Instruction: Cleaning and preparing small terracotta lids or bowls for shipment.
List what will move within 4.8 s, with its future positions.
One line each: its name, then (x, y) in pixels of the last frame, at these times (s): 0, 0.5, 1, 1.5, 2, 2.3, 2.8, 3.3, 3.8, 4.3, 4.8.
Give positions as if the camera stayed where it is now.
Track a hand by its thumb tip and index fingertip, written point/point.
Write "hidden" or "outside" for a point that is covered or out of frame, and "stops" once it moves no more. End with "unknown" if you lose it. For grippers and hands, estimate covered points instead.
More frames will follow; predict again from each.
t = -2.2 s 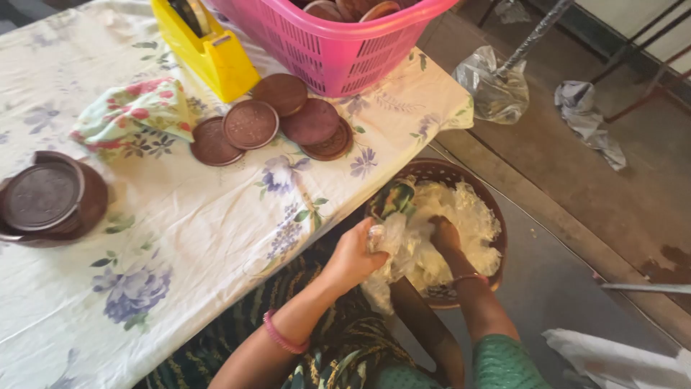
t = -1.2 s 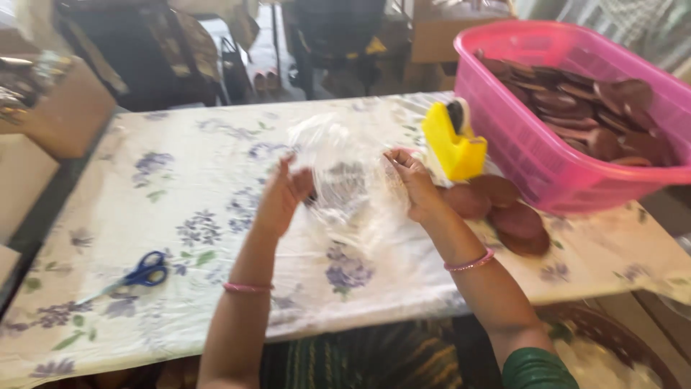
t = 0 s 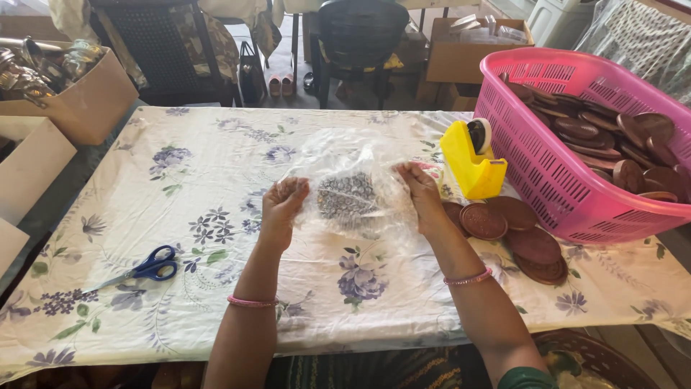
clear plastic wrap sheet: (348, 182) (334, 186) (349, 190) (367, 198) (367, 198) (358, 200) (352, 189) (358, 181) (365, 185) (356, 185) (359, 191)
left hand: (305, 186)/(305, 186) (284, 182)/(290, 172) (308, 211)/(317, 173) (378, 175)/(353, 128) (348, 167)/(343, 179) (298, 162)/(301, 173) (311, 176)/(307, 158) (321, 189)/(305, 171) (361, 240)/(346, 171) (360, 233)/(339, 166) (337, 197)/(328, 192)
right hand: (403, 169)/(403, 168) (380, 204)/(379, 204) (385, 187)/(393, 178) (386, 195)/(389, 180) (392, 178)/(390, 180) (412, 166)/(412, 168) (400, 194)/(399, 178) (411, 186)/(409, 179) (387, 204)/(403, 159) (367, 208)/(376, 171) (394, 209)/(384, 183)

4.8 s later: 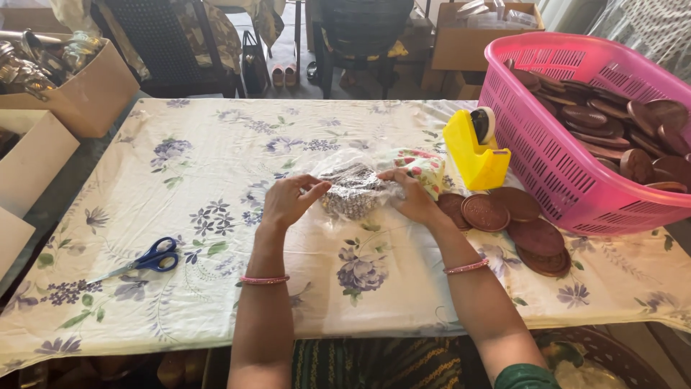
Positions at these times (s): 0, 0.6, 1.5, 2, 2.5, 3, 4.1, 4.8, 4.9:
clear plastic wrap sheet: (354, 184) (355, 192) (326, 195) (328, 194) (324, 195) (320, 198) (327, 183) (333, 212) (334, 200)
round brown holder with stacked lids: (352, 191) (351, 192) (321, 205) (318, 202) (321, 200) (321, 200) (327, 189) (321, 201) (321, 201)
left hand: (330, 190)/(323, 185) (340, 210)/(326, 172) (306, 179)/(286, 179) (301, 187)/(299, 161) (317, 224)/(294, 168) (306, 239)/(292, 174) (319, 182)/(281, 182) (288, 193)/(283, 170) (292, 192)/(286, 166)
right hand: (390, 201)/(380, 174) (395, 210)/(386, 204) (361, 212)/(334, 169) (364, 188)/(354, 174) (334, 227)/(341, 166) (335, 232)/(342, 175) (346, 186)/(347, 186) (377, 174)/(376, 163) (381, 170)/(378, 146)

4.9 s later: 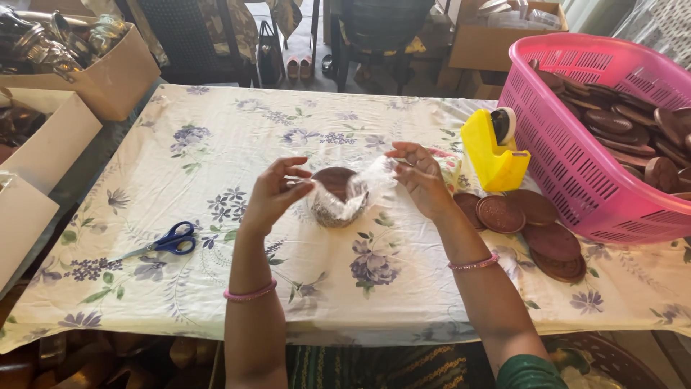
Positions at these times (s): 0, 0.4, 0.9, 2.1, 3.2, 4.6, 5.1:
clear plastic wrap sheet: (351, 197) (336, 186) (341, 192) (326, 198) (335, 191) stops
round brown holder with stacked lids: (338, 197) (338, 197) (339, 196) (326, 205) (336, 200) stops
left hand: (310, 186)/(306, 161) (317, 179)/(320, 153) (327, 180)/(323, 154) (305, 173)/(297, 179) (329, 179)/(295, 151) (323, 178)/(316, 177) (323, 177)/(316, 177)
right hand: (400, 168)/(398, 145) (345, 181)/(342, 152) (378, 136)/(403, 119) (327, 205)/(339, 197) (510, 148)/(525, 140) (511, 144)/(513, 141) (510, 162)/(527, 148)

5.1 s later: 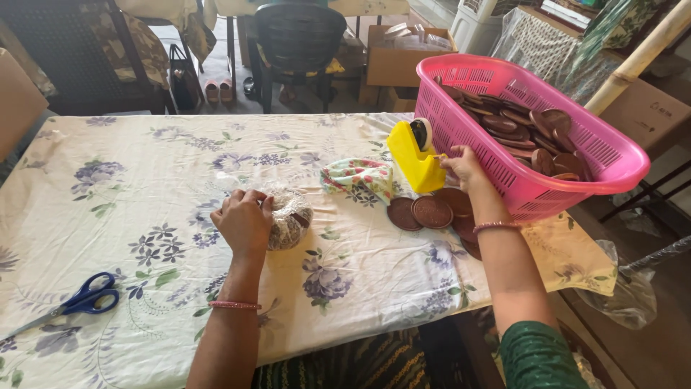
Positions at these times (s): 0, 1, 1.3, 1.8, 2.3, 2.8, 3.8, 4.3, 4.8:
clear plastic wrap sheet: (281, 213) (271, 218) (276, 216) (279, 212) (272, 216) (260, 213) (283, 211) (276, 210) (283, 220)
round brown holder with stacked lids: (282, 220) (275, 225) (279, 224) (282, 220) (276, 227) (264, 220) (286, 220) (278, 217) (284, 225)
left hand: (270, 198)/(263, 199) (256, 192)/(257, 193) (265, 209)/(260, 203) (283, 217)/(268, 207) (277, 215)/(266, 209) (247, 187)/(232, 192) (275, 192)/(254, 180) (262, 185)/(254, 190) (278, 206)/(254, 197)
right hand: (440, 163)/(451, 149) (270, 229)/(273, 173) (273, 207)/(285, 172) (292, 191)/(284, 176) (281, 214)/(276, 196) (265, 240)/(267, 200) (259, 172)/(263, 175) (265, 174)/(266, 175) (276, 194)/(274, 189)

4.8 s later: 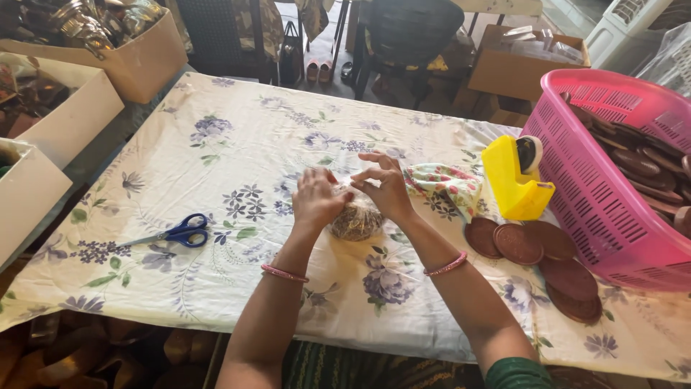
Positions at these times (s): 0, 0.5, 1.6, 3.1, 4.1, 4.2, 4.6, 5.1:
clear plastic wrap sheet: (354, 211) (354, 208) (367, 213) (366, 209) (364, 204) (364, 200) (363, 206) (349, 208)
round brown holder with stacked lids: (354, 216) (354, 214) (367, 218) (363, 214) (363, 209) (362, 205) (362, 211) (350, 212)
left hand: (353, 196)/(333, 182) (350, 195)/(351, 188) (364, 201)/(365, 198) (363, 206)/(363, 197) (361, 227)/(359, 163) (358, 224)/(351, 159) (326, 204)/(321, 185) (332, 180)/(328, 177)
right hand: (355, 184)/(354, 179) (365, 196)/(358, 192) (369, 181)/(373, 166) (431, 180)/(442, 180) (481, 174)/(498, 152) (411, 220)/(423, 175) (371, 204)/(383, 165) (350, 201)/(349, 194)

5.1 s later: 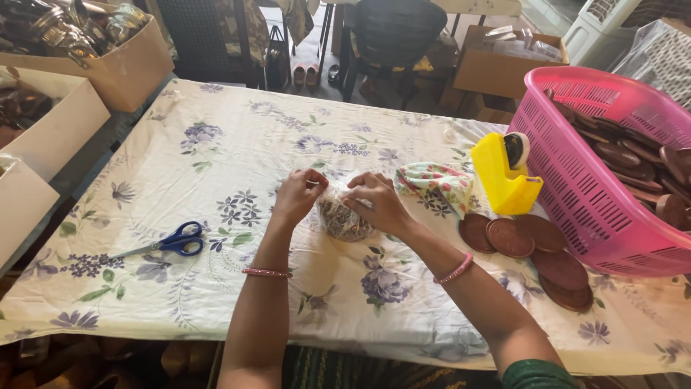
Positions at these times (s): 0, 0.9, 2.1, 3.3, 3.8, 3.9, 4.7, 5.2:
clear plastic wrap sheet: (344, 210) (362, 211) (367, 215) (375, 222) (377, 218) stops
round brown holder with stacked lids: (345, 214) (361, 217) (364, 220) stops
left hand: (327, 183)/(323, 180) (362, 193)/(346, 183) (361, 187)/(364, 181) (372, 208)/(385, 200) (374, 207)/(381, 192) (374, 205)/(378, 193) (371, 203)/(374, 190) (374, 206)/(379, 193)
right hand: (345, 203)/(344, 197) (371, 172)/(367, 169) (399, 210)/(397, 191) (409, 198)/(408, 186) (401, 191)/(393, 185) (393, 183)/(385, 179) (380, 186)/(368, 175) (382, 189)/(376, 184)

